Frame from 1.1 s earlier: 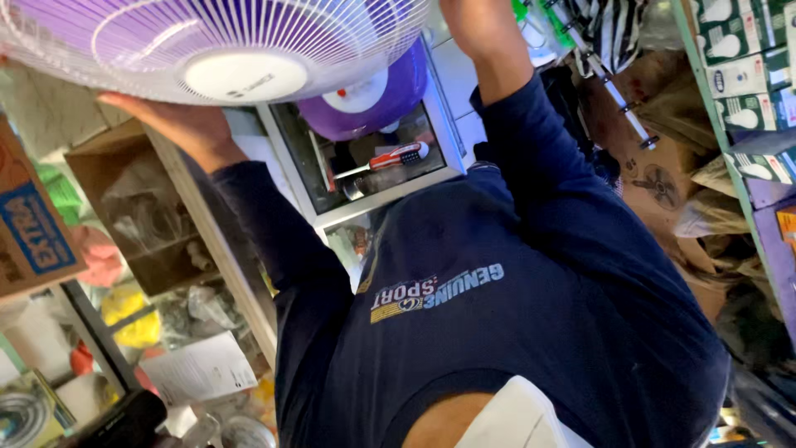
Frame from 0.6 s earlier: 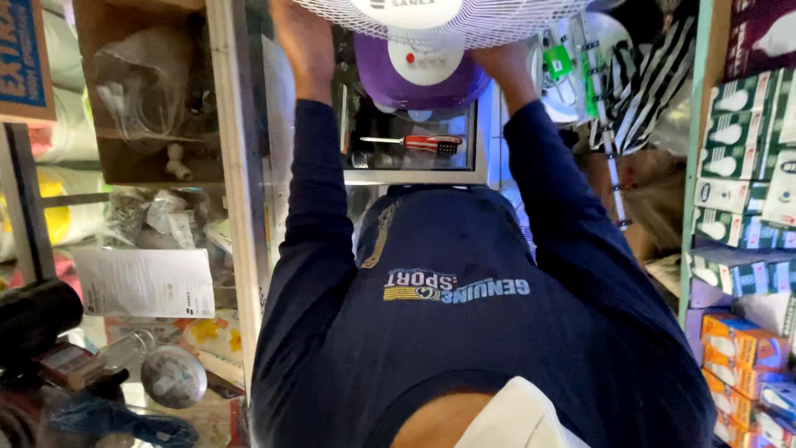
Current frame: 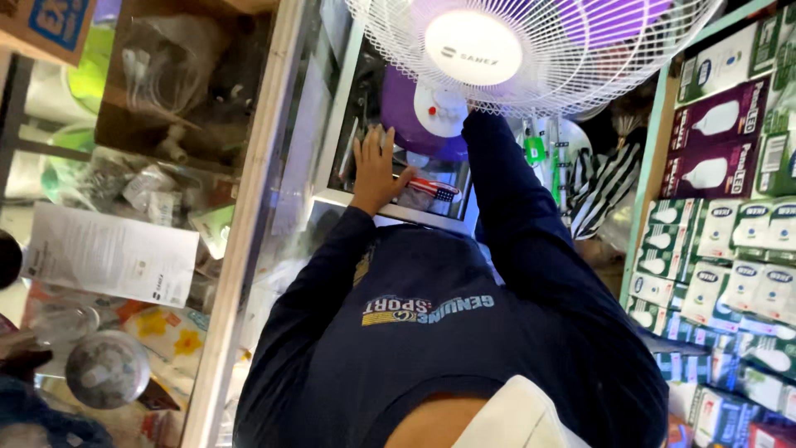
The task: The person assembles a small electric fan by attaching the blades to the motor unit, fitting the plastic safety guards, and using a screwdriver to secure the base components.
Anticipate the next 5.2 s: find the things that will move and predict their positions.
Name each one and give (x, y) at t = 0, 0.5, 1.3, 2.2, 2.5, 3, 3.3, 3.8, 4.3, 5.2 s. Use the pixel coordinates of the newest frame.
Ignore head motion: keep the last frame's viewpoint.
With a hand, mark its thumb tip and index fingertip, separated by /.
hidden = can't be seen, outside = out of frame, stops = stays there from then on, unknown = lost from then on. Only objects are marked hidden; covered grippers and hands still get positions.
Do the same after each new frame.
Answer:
purple and white desk fan: (479, 56) (507, 52) (470, 79) (368, 66) (362, 71) (439, 70) (483, 38) outside outside outside
left hand: (416, 168)/(389, 128) (417, 168)/(382, 126) (414, 162)/(381, 121) (430, 86)/(419, 63) (425, 84)/(409, 61) (416, 102)/(387, 80) (426, 94)/(381, 74) (420, 62)/(393, 44) (397, 40)/(379, 19) (271, 26)/outside
right hand: (444, 64)/(446, 51) (438, 53)/(439, 40) (465, 67)/(468, 56) (467, 123)/(473, 110) (469, 103)/(485, 79) (495, 36)/(506, 5) (471, 19)/outside outside outside outside

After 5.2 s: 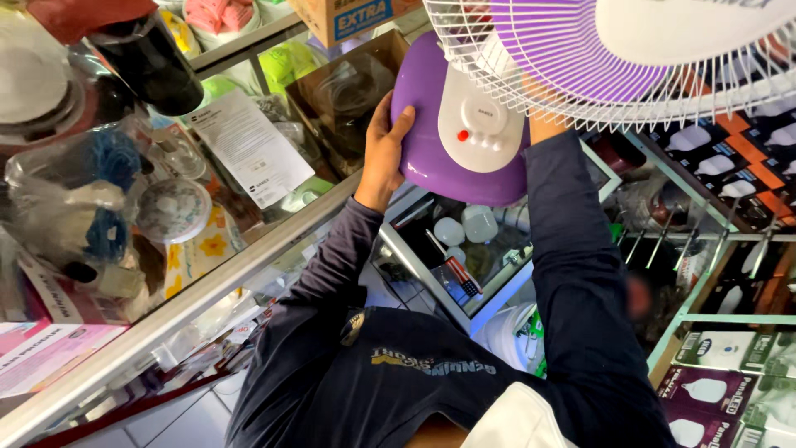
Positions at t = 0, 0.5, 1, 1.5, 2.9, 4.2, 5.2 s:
purple and white desk fan: (541, 75) (458, 84) (465, 64) (456, 64) (437, 31) (402, 45) (398, 55)
left hand: (409, 108)/(403, 88) (363, 110)/(358, 95) (382, 124)/(361, 104) (417, 138)/(371, 97) (422, 138)/(372, 100) (414, 56)/(410, 34) (406, 64)/(403, 41)
right hand: (533, 22)/outside (478, 43)/(483, 14) (463, 38)/(464, 9) (456, 37)/(453, 9) (481, 65)/(479, 48) (479, 66)/(481, 47) (482, 41)/(489, 20)

